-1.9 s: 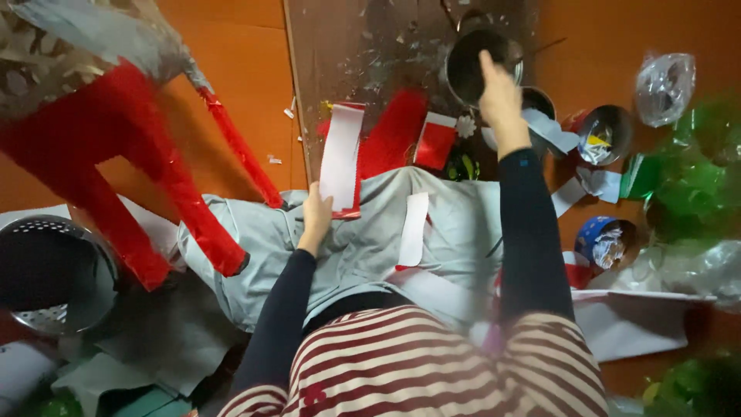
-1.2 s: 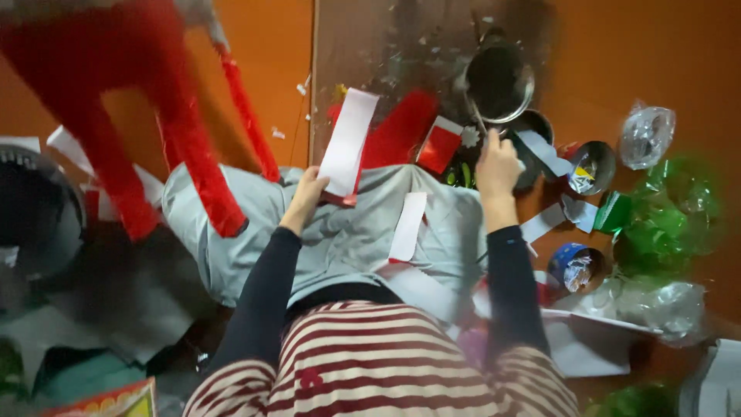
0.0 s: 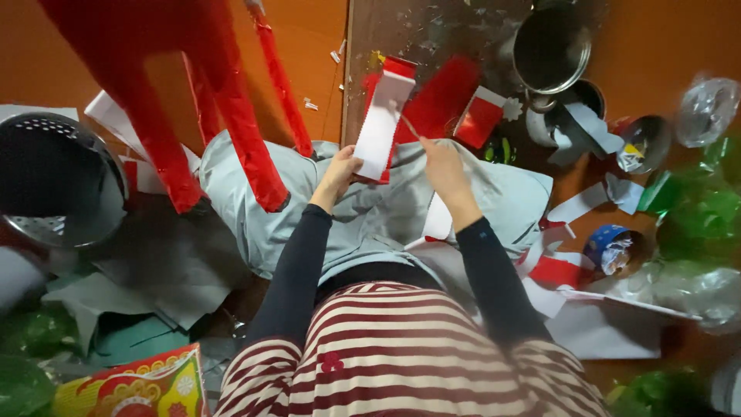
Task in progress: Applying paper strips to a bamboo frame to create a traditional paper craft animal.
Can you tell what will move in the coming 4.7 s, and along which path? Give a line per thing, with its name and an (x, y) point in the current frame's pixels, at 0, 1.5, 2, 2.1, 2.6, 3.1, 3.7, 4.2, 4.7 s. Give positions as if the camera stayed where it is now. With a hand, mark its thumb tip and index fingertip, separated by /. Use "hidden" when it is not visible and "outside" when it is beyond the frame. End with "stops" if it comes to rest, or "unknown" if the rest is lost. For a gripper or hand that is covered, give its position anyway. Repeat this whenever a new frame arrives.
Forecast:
thin glue stick: (406, 123) (558, 105) stops
red-handled scissors: hidden hidden hidden hidden hidden (537, 230) (551, 208) (447, 121) (446, 112)
red paper strip with white back: (383, 125) (381, 121) (386, 120) (386, 121) (382, 123) (383, 118) (374, 113) stops
left hand: (362, 163)/(368, 150) (364, 166)/(362, 145) (371, 170)/(369, 147) (371, 171)/(368, 148) (368, 172)/(366, 149) (367, 166)/(365, 139) (349, 159)/(354, 135) stops
right hand: (431, 150)/(422, 137) (527, 156)/(527, 156) (574, 263)/(573, 264) (567, 269)/(562, 269) (550, 246)/(555, 237) (528, 248)/(541, 232) (535, 219)/(535, 201) (447, 133)/(444, 140) (441, 117)/(440, 130)

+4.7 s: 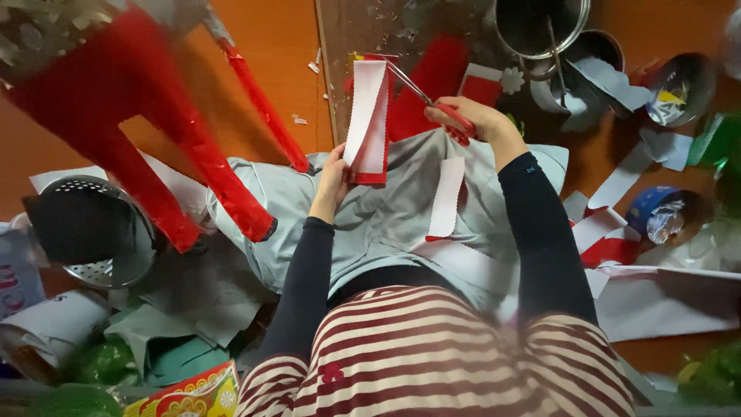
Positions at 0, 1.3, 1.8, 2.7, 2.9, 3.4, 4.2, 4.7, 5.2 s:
thin glue stick: (557, 60) (557, 60) (557, 60) (557, 60) (557, 60) (557, 60) (542, 55) (532, 52) (475, 81)
red-handled scissors: (431, 103) (414, 164) (407, 164) (615, 184) (607, 162) hidden hidden hidden hidden
red paper strip with white back: (367, 116) (354, 128) (376, 134) (375, 142) (377, 149) (389, 159) (369, 119) (368, 124) (349, 137)
stack of red paper strips: (381, 122) (377, 94) stops
left hand: (350, 166)/(351, 141) (346, 115)/(346, 92) (367, 128)/(371, 125) (364, 129)/(374, 129) (366, 134)/(376, 136) (371, 147)/(376, 140) (364, 152)/(364, 156) (358, 158)/(357, 153) (353, 175)/(357, 161)
right hand: (425, 111)/(429, 122) (430, 186)/(408, 171) (425, 171)/(400, 174) (605, 190)/(614, 183) (598, 174)/(611, 165) (442, 167)/(431, 165) (483, 79)/(504, 66) (518, 92)/(537, 69) (491, 89)/(496, 84)

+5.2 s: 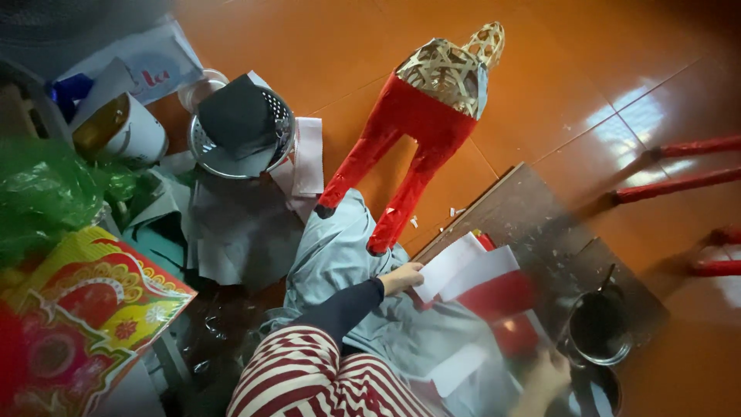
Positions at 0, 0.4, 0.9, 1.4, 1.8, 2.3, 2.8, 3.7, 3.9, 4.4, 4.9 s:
bamboo animal frame with red paper legs: (426, 116) (426, 116) (426, 116) (426, 116) (426, 116) (426, 116) (426, 116) (426, 116) (426, 116) (426, 116) (478, 138)
thin glue stick: (542, 331) (509, 311) (468, 286) (469, 283) (456, 299) (464, 317) (535, 327) (619, 375) stops
red paper strip with white back: (447, 264) (446, 268) (449, 275) (450, 272) (449, 272) (474, 269) (480, 261) (509, 255) (508, 243) (513, 118) (499, 132)
left hand: (422, 284)/(430, 279) (428, 280)/(429, 276) (429, 292)/(434, 287) (430, 289)/(438, 289) (432, 286)/(437, 288) (466, 261)/(476, 265) (472, 247)/(489, 252) (498, 262)/(507, 243) (491, 230)/(503, 220) (444, 76)/(449, 41) (444, 100)/(465, 78)
right hand: (546, 346)/(549, 347) (541, 345)/(535, 343) (479, 322)/(480, 311) (469, 317)/(478, 304) (454, 339)/(460, 322) (457, 357)/(462, 345) (514, 376)/(521, 362) (522, 265)/(522, 261) (506, 250)/(514, 236) (581, 156)/(567, 159) (557, 161)/(544, 170)

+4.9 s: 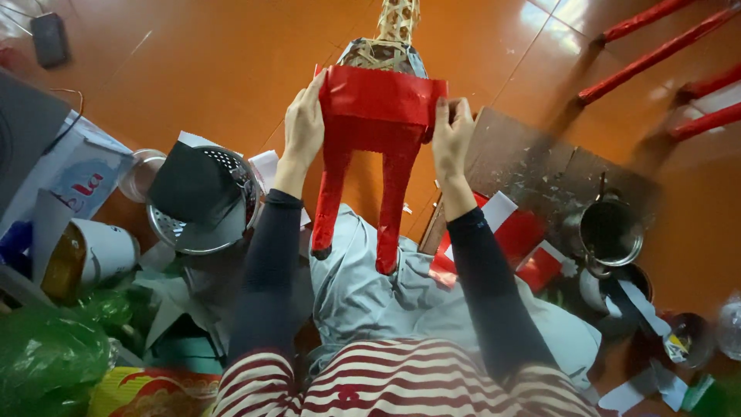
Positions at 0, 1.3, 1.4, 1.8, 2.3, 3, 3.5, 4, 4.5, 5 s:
bamboo animal frame with red paper legs: (376, 110) (372, 120) (373, 117) (377, 119) (361, 116) (317, 142) stops
thin glue stick: (583, 258) (583, 258) (583, 258) hidden hidden hidden hidden (550, 229) (540, 249) (564, 235)
red paper strip with white back: (382, 97) (374, 99) (374, 96) (378, 98) (366, 96) (303, 87) stops
left hand: (316, 96)/(322, 67) (315, 113)/(326, 102) (317, 110)/(319, 93) (333, 104)/(323, 87) (293, 106)/(317, 98) (386, 286)/(399, 278) (387, 260)/(395, 257) (384, 257)/(391, 254) (404, 248)/(409, 245) (412, 227)/(411, 227)
right hand: (442, 97)/(440, 110) (433, 115)/(438, 97) (435, 113)/(448, 94) (418, 113)/(432, 87) (430, 112)/(422, 96) (479, 224)/(484, 214) (546, 249)/(566, 245) (544, 253)/(549, 248) (544, 264)/(540, 264) (544, 264)/(544, 259)

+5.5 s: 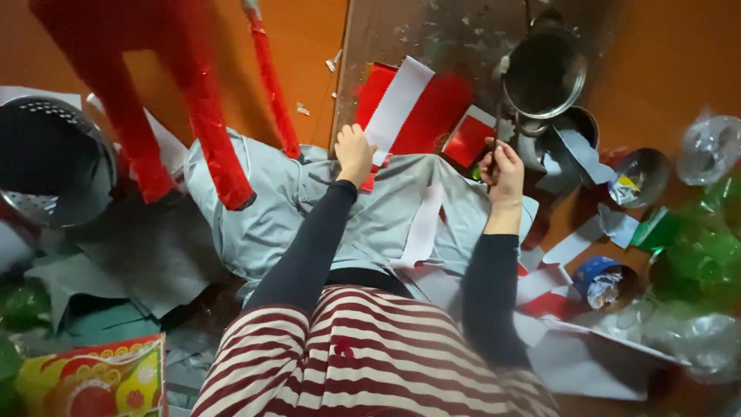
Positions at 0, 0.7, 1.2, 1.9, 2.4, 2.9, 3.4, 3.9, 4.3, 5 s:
bamboo animal frame with red paper legs: (150, 41) (150, 41) (150, 41) (150, 41) (150, 41) (150, 41) (150, 41) (150, 41) (150, 41) outside
thin glue stick: (500, 102) (380, 128) (376, 131) (399, 203) (375, 104) (401, 111) (525, 123) stops
red paper strip with white back: (395, 107) (368, 133) (366, 133) (375, 126) (374, 128) (371, 136) (355, 145) (331, 125) (261, 59) outside
left hand: (379, 147)/(359, 132) (363, 166)/(367, 155) (359, 162)/(368, 153) (365, 153)/(378, 146) (366, 156)/(375, 147) (363, 159)/(373, 150) (347, 138)/(357, 128) (318, 134)/(315, 115) (176, 75)/(150, 59) outside
right hand: (498, 146)/(489, 140) (410, 154)/(403, 140) (398, 168)/(394, 148) (418, 235)/(412, 218) (393, 139)/(388, 118) (417, 144)/(414, 123) (434, 142)/(432, 119) (364, 129)/(354, 113) (346, 72)/(339, 57) outside

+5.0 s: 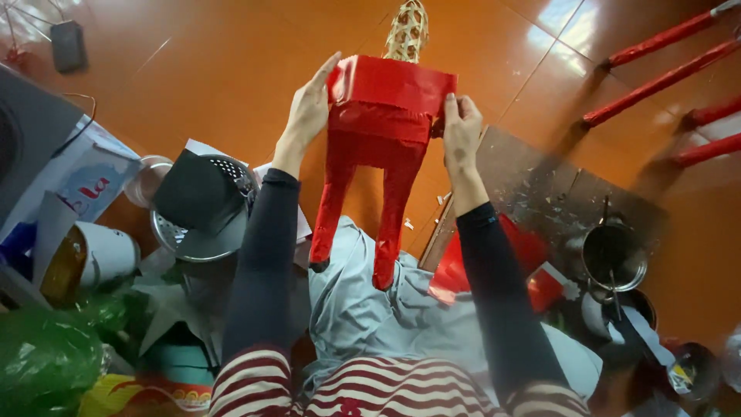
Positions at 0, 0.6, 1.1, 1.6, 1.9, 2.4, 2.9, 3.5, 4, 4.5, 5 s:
bamboo animal frame with red paper legs: (384, 122) (382, 126) (377, 131) (380, 126) (385, 132) (410, 188) (421, 209) (419, 224) (414, 218) stops
red paper strip with white back: (391, 85) (387, 90) (382, 98) (383, 89) (388, 93) hidden hidden hidden hidden hidden hidden
stack of red paper strips: (452, 269) (452, 269) (452, 269) (452, 269) (452, 269) (452, 269) (452, 269) (510, 291) (495, 289) (481, 299) (470, 302)
left hand: (324, 87)/(337, 51) (330, 96)/(343, 77) (326, 106)/(345, 86) (310, 126)/(317, 111) (342, 237)/(328, 192) (366, 234)/(362, 219) (351, 242)/(353, 229) (360, 246)/(362, 238) (436, 306)/(433, 294) (442, 304)/(438, 294) (444, 295)/(445, 280)
right hand: (452, 93)/(445, 107) (433, 108)/(443, 80) (435, 116)/(425, 94) (444, 148)/(441, 135) (386, 260)/(393, 219) (420, 258)/(429, 242) (423, 256)/(415, 246) (460, 305)/(465, 295) (459, 318)/(470, 299) (469, 313)/(471, 297) (460, 307)/(469, 293)

